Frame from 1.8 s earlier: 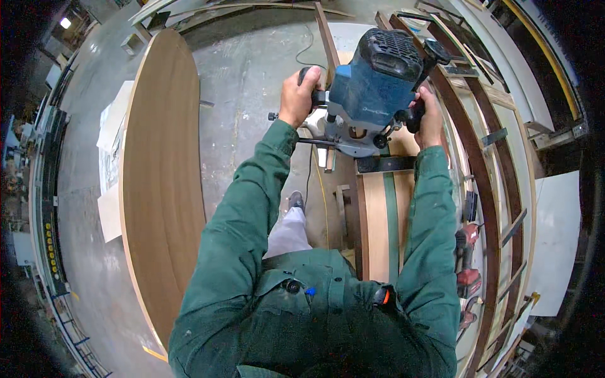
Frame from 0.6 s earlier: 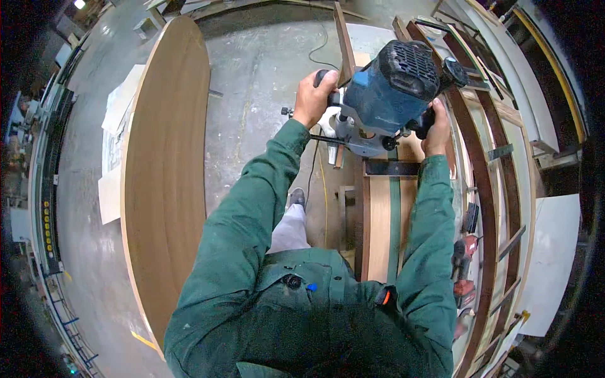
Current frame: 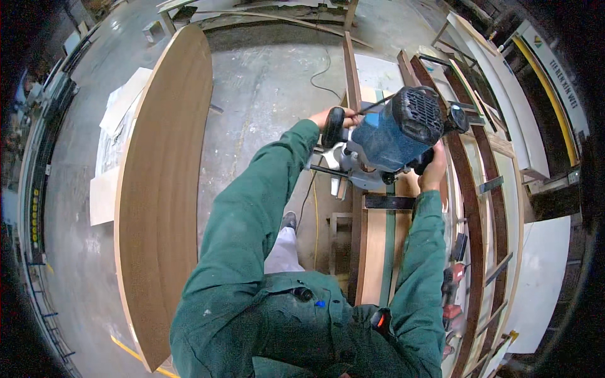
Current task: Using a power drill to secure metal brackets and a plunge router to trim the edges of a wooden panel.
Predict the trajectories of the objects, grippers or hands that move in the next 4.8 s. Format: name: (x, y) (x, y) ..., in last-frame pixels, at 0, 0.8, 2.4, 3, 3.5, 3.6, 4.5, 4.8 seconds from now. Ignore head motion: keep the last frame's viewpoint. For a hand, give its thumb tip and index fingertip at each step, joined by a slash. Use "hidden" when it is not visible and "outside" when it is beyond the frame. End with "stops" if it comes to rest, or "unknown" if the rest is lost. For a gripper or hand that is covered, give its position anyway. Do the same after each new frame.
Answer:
blue plunge router with black cord: (390, 138) (387, 130) (386, 127) stops
left hand: (355, 121)/(359, 120) (346, 106)/(340, 114) (348, 100)/(343, 111) (343, 105)/(338, 115) stops
right hand: (439, 138)/(425, 140) (438, 133)/(424, 139) (435, 128)/(423, 134) (433, 122)/(421, 127) stops

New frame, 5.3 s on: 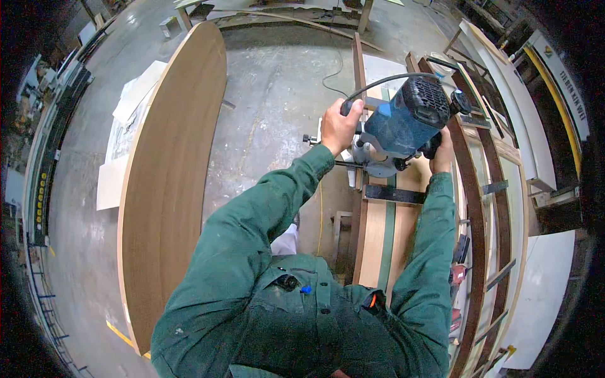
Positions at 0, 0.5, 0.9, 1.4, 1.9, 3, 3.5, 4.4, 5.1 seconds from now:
left hand: (358, 102)/(351, 116) (361, 106)/(350, 118) (361, 106)/(352, 119) (362, 102)/(357, 114) (360, 99)/(356, 109) (358, 96)/(353, 109) (361, 93)/(356, 105) (360, 91)/(355, 103) (383, 339)/(412, 318)
right hand: (443, 123)/(433, 122) (443, 126)/(433, 118) (444, 128)/(434, 120) (445, 131)/(437, 130) (447, 133)/(435, 135) (447, 132)/(432, 137) (445, 127)/(432, 131) (443, 123)/(429, 128) (438, 122)/(425, 129)

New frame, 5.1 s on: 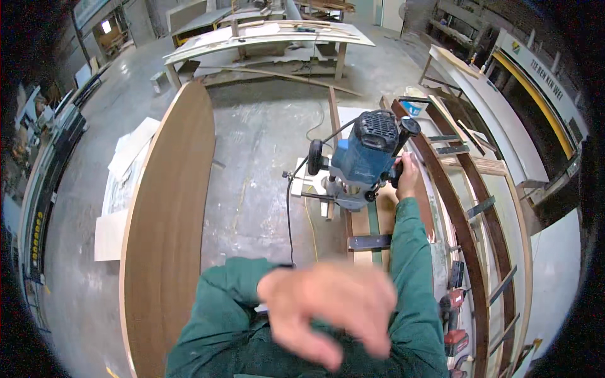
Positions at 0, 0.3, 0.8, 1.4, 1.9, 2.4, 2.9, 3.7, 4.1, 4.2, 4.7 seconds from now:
blue plunge router with black cord: (363, 158) (364, 156) (363, 155) (368, 157) (364, 156) (363, 158) (366, 166) (368, 180) (366, 173) (368, 171) (366, 158)
left hand: (337, 347)/(373, 326) outside (333, 363)/(336, 353) (354, 221)/(368, 206) (326, 135)/(329, 140) (326, 137)/(327, 148) (326, 147)/(329, 155) (329, 158)/(332, 168) (328, 151)/(330, 160) (328, 149)/(331, 159) (326, 138)/(329, 147)
right hand: (407, 152)/(396, 162) (408, 150)/(396, 160) (408, 152)/(399, 160) (411, 150)/(402, 155) (409, 149)/(397, 158) (407, 149)/(396, 159) (410, 158)/(399, 167) (416, 173)/(403, 182) (413, 167)/(400, 176) (413, 165)/(401, 174) (409, 151)/(398, 161)

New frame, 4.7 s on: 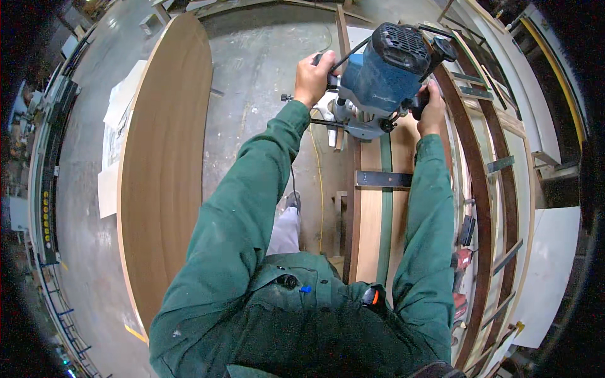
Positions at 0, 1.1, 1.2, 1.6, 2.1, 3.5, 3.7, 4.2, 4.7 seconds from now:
blue plunge router with black cord: (380, 81) (386, 92) (389, 96) (391, 106) (388, 93) (385, 77) (386, 78) (389, 100) (393, 110)
left hand: (331, 54)/(335, 65) (337, 68)/(337, 82) (337, 70)/(339, 84) (338, 79)/(340, 91) (337, 67)/(340, 79) (335, 54)/(338, 67) (335, 55)/(338, 68) (339, 76)/(341, 89) (343, 89)/(343, 100)
right hand: (433, 81)/(419, 90) (439, 89)/(428, 93) (441, 92)/(430, 96) (444, 103)/(430, 109) (440, 90)/(427, 97) (435, 73)/(423, 82) (434, 74)/(422, 83) (441, 94)/(430, 97) (445, 106)/(435, 103)

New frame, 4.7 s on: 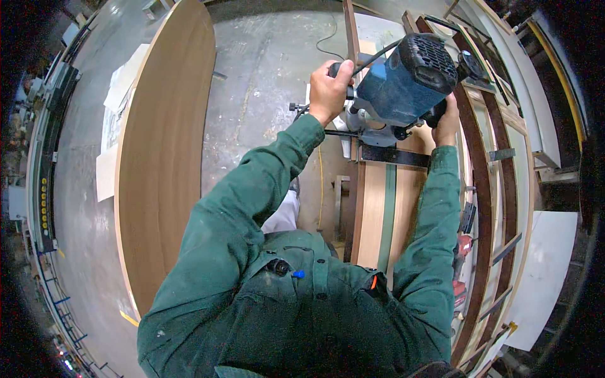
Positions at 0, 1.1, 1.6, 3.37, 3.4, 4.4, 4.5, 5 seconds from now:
blue plunge router with black cord: (398, 90) (387, 76) (385, 64) (260, 265) (273, 275) (346, 362) (348, 362) (356, 359)
left hand: (350, 64)/(350, 75) (340, 44)/(342, 56) (341, 33)/(343, 45) (282, 271)/(303, 247) (278, 278)/(299, 254) (307, 346)/(306, 342) (307, 349)/(306, 346) (308, 352)/(308, 348)
right hand: (449, 90)/(439, 87) (445, 85)/(430, 91) (442, 71)/(427, 76) (319, 314)/(322, 303) (319, 323)/(322, 312) (394, 371)/(381, 363) (398, 368)/(385, 360) (411, 356)/(395, 352)

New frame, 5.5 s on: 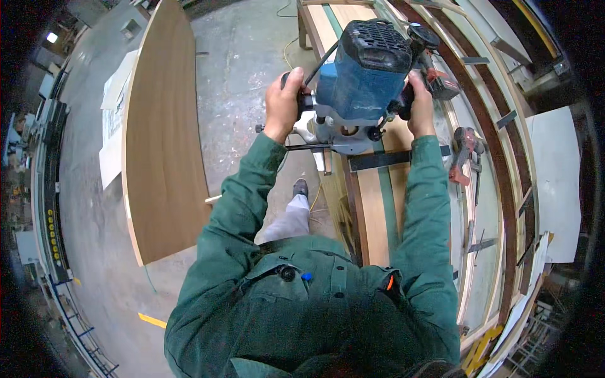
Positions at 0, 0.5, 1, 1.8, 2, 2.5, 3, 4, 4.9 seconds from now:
blue plunge router with black cord: (360, 90) (360, 92) (359, 94) (358, 95) (359, 94) (357, 90) (357, 84) (353, 76) (353, 73)
left hand: (298, 71)/(304, 87) (298, 75)/(304, 90) (299, 79)/(304, 93) (297, 81)/(303, 93) (298, 79)/(303, 92) (297, 73)/(303, 86) (297, 66)/(301, 80) (297, 58)/(302, 71) (295, 56)/(302, 70)
right hand: (416, 73)/(403, 88) (416, 75)/(402, 88) (416, 78)/(402, 91) (417, 79)/(403, 91) (417, 79)/(403, 92) (415, 76)/(400, 89) (412, 72)/(398, 84) (409, 65)/(395, 77) (409, 61)/(394, 74)

